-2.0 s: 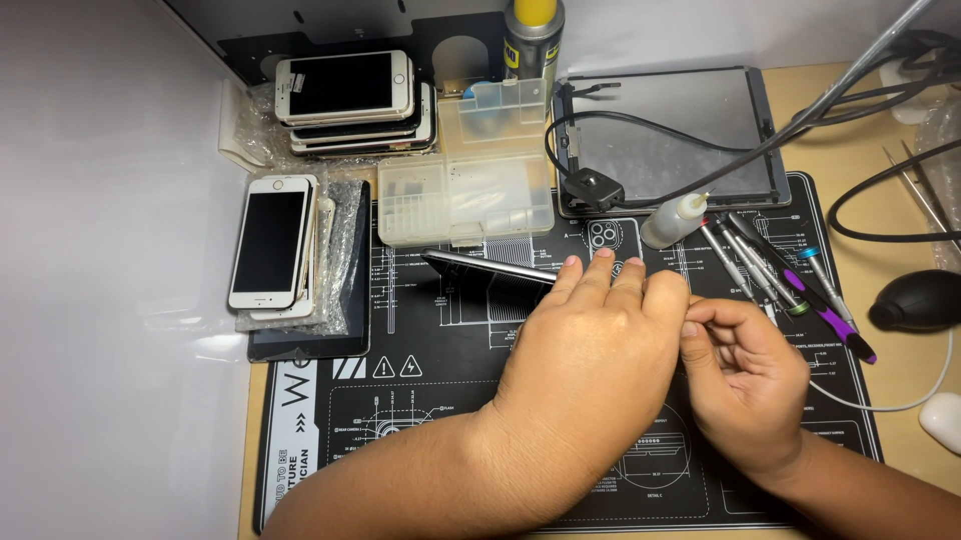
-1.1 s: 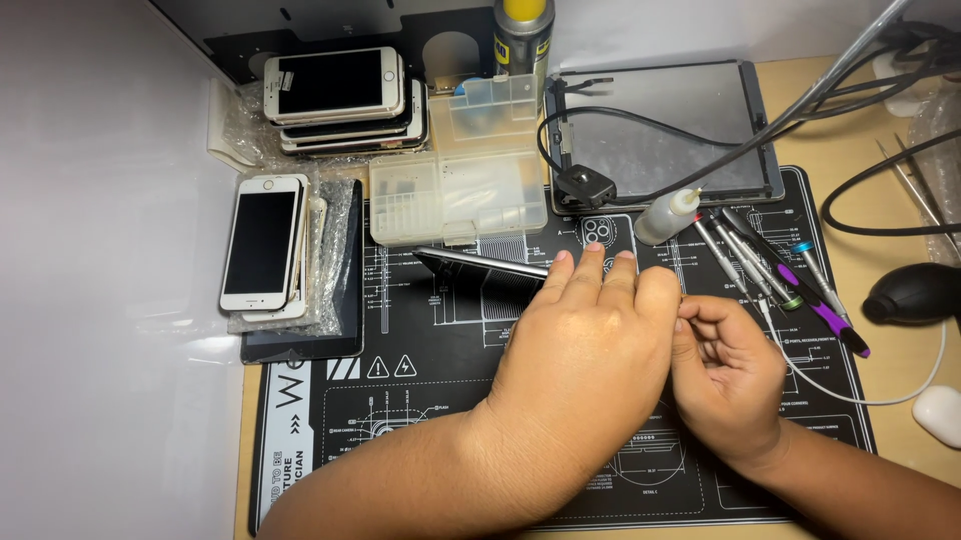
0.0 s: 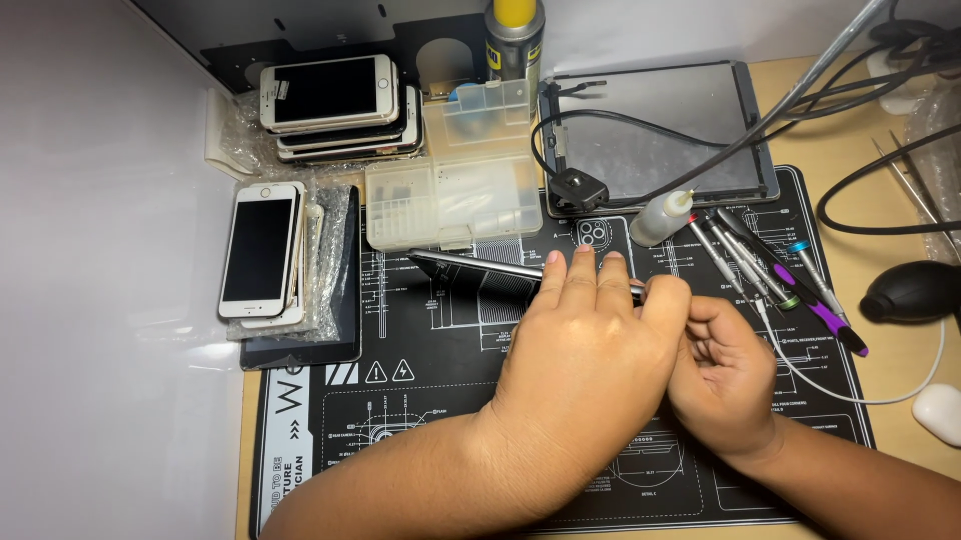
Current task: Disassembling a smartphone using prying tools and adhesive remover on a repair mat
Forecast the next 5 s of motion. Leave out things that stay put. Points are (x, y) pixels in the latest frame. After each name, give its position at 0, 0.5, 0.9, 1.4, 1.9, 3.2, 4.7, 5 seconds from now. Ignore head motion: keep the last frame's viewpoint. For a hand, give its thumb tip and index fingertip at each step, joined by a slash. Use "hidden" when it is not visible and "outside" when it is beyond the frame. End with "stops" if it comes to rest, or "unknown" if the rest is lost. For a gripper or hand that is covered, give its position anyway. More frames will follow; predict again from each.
dark smartphone with silver frame: (526, 280) (526, 282) (525, 282) (529, 274) (531, 274) (546, 300) (546, 277) (547, 278)
flat black metal pry tool: hidden hidden (687, 321) (714, 285) (764, 321) (736, 349) (729, 316) (728, 294)
left hand: (647, 312)/(645, 315) (656, 308)/(644, 313) (637, 317)/(639, 311) (658, 288)/(646, 297) (647, 294)/(648, 295) (637, 347)/(639, 332) (631, 317)/(637, 302) (630, 318)/(638, 294)
right hand: (665, 330)/(665, 314) (700, 298)/(693, 289) (685, 339)/(702, 326) (696, 300)/(706, 295) (711, 312)/(722, 305) (676, 346)/(693, 327) (677, 319)/(691, 309) (681, 312)/(692, 300)

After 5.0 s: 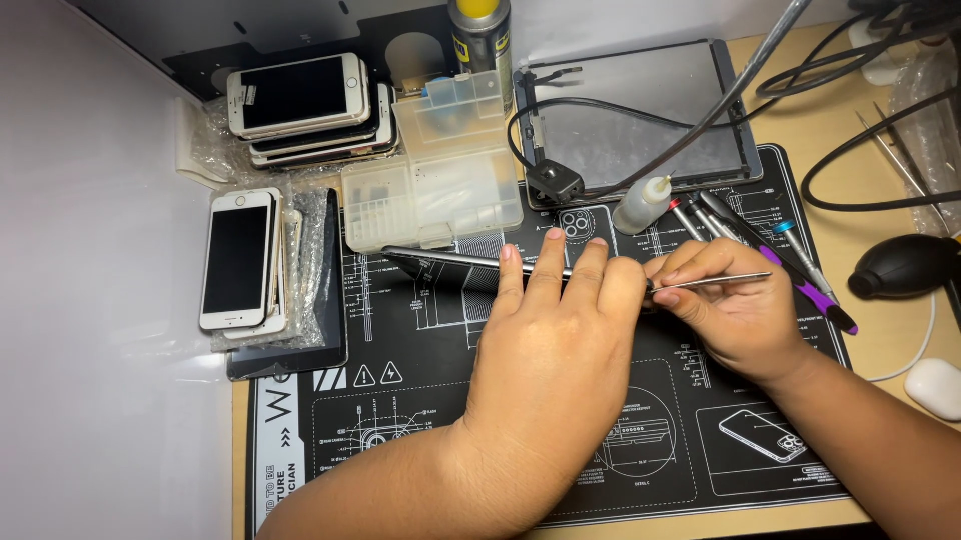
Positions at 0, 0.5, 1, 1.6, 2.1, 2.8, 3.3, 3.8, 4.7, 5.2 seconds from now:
flat black metal pry tool: (710, 280) (710, 277) (713, 295) (707, 303) (715, 298) (693, 305) (687, 302) (678, 294) (703, 314) (674, 317)
left hand: (609, 311)/(617, 286) (615, 304)/(618, 283) (623, 302)/(621, 299) (621, 303)/(623, 296) (617, 306)/(620, 300) (614, 302)/(618, 301) (676, 270)/(622, 281) (641, 268)/(623, 277) (656, 267)/(624, 282) (651, 272)/(622, 284)
right hand: (665, 301)/(675, 288) (663, 296)/(676, 286) (663, 302)/(677, 291) (660, 304)/(671, 294) (664, 306)/(681, 295) (646, 304)/(655, 300) (648, 304)/(657, 316) (639, 302)/(646, 307) (667, 296)/(642, 301) (669, 297)/(631, 301)

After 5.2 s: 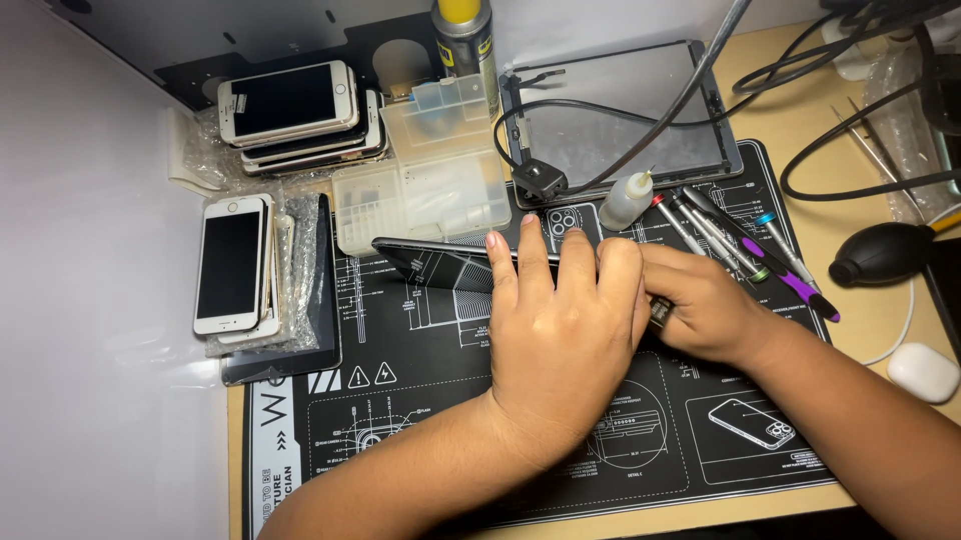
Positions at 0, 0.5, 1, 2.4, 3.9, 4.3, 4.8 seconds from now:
dark smartphone with silver frame: (512, 260) (511, 258) (512, 257) (544, 273) (604, 359) (587, 350) (563, 242)
flat black metal pry tool: (659, 309) (657, 316) (655, 321) (702, 384) (624, 459) (612, 413) (631, 280)
left hand: (630, 262)/(604, 275) (625, 262)/(605, 274) (628, 265)/(606, 273) (651, 297)/(592, 239) (573, 355)/(583, 327) (561, 376)/(572, 310) (645, 331)/(607, 223)
right hand: (655, 290)/(618, 294) (674, 311)/(645, 307) (647, 307)/(648, 309) (709, 377)/(665, 299) (687, 452)/(650, 339) (663, 413)/(632, 349) (661, 306)/(661, 290)

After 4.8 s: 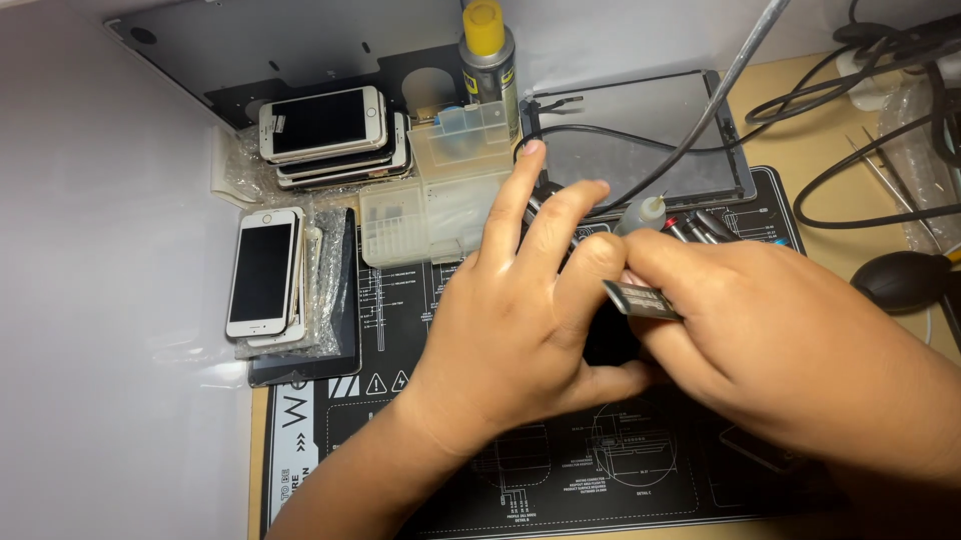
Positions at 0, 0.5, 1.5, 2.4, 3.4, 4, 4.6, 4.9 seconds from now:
dark smartphone with silver frame: (578, 262) (592, 287) (584, 294) (565, 264) (562, 283) (563, 298) (550, 288) (548, 281)
flat black metal pry tool: (643, 300) (764, 256) (618, 302) (646, 310) (646, 310) (646, 310) (646, 310) (634, 310)
left hand: (655, 349)/(619, 246) (631, 334)/(585, 257) (632, 364)/(588, 268) (527, 281)/(530, 211) (518, 189)/(499, 203) (530, 206)/(506, 220) (502, 185)/(492, 205) (501, 181)/(488, 201)
right hand: (670, 325)/(671, 310) (701, 252)/(674, 287) (636, 345)/(657, 338) (615, 367)/(598, 330) (605, 389)/(593, 355) (606, 415)/(588, 376) (700, 329)/(725, 317) (647, 327)/(672, 306)

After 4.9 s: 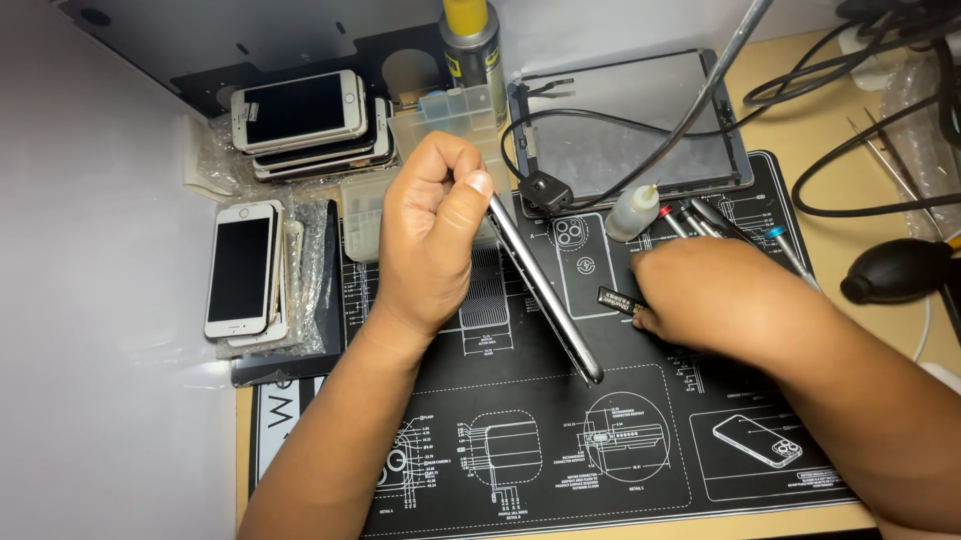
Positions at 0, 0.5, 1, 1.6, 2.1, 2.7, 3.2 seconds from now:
small translucent dropper bottle: (632, 213) (632, 213) (668, 241) (732, 258) (719, 265) (710, 277) (709, 279)
right hand: (641, 322)/(667, 300) (639, 272)/(654, 188) (704, 271)/(654, 231) (771, 268)/(710, 260) (742, 270)/(702, 265) (742, 261)/(702, 254) (753, 268)/(702, 259)

